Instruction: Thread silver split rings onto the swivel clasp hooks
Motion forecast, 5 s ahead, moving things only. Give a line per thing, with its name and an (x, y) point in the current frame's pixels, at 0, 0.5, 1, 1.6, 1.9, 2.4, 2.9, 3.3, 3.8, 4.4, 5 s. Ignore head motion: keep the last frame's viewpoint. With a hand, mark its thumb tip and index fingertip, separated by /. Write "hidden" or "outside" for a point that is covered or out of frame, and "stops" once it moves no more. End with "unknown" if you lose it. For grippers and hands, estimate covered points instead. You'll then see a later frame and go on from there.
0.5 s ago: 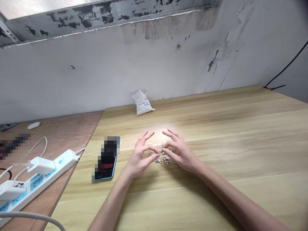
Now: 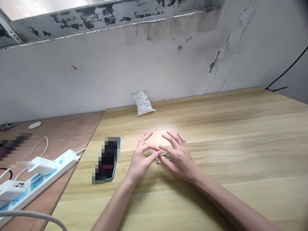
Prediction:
silver swivel clasp hook: (160, 152) (161, 151) (162, 153) hidden hidden hidden (157, 152) (142, 147) (142, 147) hidden hidden
silver split ring: hidden hidden hidden hidden hidden hidden (161, 153) (147, 148) (147, 148) (149, 149) (150, 148)
left hand: (159, 152)/(159, 152) (160, 151)/(160, 152) (161, 151)/(161, 153) (160, 153)/(161, 154) (160, 154)/(160, 153) (160, 155)/(160, 155) (154, 151)/(155, 153) (134, 142)/(134, 143) (143, 148)/(144, 146) (148, 149)/(148, 148) (148, 149)/(147, 149)
right hand: (161, 153)/(159, 149) (160, 152)/(160, 149) (162, 151)/(158, 150) (162, 152)/(160, 152) (161, 153)/(160, 153) (160, 155)/(158, 153) (164, 155)/(162, 158) (172, 147)/(170, 147) (167, 156)/(165, 157) (166, 155)/(166, 158) (167, 157)/(167, 159)

